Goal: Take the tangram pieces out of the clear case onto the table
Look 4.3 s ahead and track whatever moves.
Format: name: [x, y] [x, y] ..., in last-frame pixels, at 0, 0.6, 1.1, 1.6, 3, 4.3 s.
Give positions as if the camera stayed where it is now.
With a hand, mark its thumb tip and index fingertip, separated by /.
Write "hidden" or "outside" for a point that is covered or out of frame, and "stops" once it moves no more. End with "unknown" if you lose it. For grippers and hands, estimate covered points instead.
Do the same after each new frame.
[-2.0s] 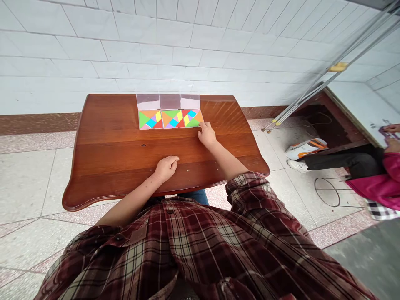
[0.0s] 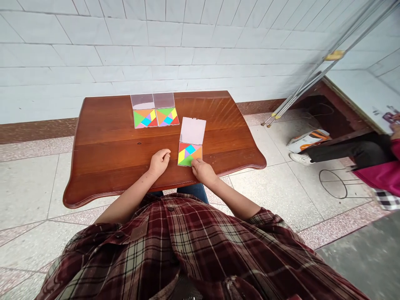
clear plastic tangram case: [191, 142] [184, 150] [184, 151] [178, 146] [173, 151] [171, 149]
blue square tangram piece: [191, 150] [191, 150] [191, 150] [191, 150] [168, 155] hidden
small purple tangram triangle: [187, 155] [187, 155] [187, 155] [187, 155] [187, 155] [183, 148]
left hand: [167, 155]/[171, 154] [165, 149]/[164, 141] [171, 149]/[171, 143] [165, 146]/[166, 148] [159, 150]/[159, 153] [157, 149]/[157, 152]
right hand: [193, 166]/[192, 167] [188, 174]/[187, 176] [188, 174]/[187, 176] [185, 171]/[184, 173] [174, 153]/[178, 155] [185, 151]/[189, 153]

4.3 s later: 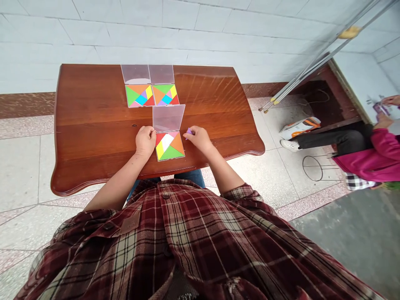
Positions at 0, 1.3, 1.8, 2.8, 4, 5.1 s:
yellow tangram parallelogram: [160, 150] [181, 136] [198, 135] stops
small pink tangram triangle: [174, 134] [174, 134] [174, 134] [204, 126] hidden hidden
right hand: [184, 135]/[188, 137] [177, 135]/[179, 137] [177, 135]/[179, 132] [204, 128]/[205, 133] [183, 144]/[177, 141] [180, 140]/[176, 141]

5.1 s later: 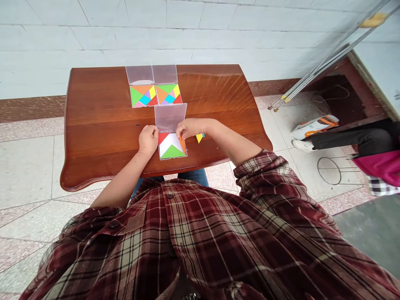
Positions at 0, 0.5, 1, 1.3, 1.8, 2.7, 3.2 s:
large orange tangram triangle: [182, 142] [211, 124] stops
large green tangram triangle: [173, 152] [173, 152] [173, 152] [169, 154] [197, 136] [210, 136] [210, 136]
right hand: [183, 139]/[179, 140] [212, 124]/[215, 126] [182, 147]/[180, 142] [172, 155]/[173, 146] [198, 135]/[202, 137] [167, 140]/[163, 136] [165, 141]/[163, 137]

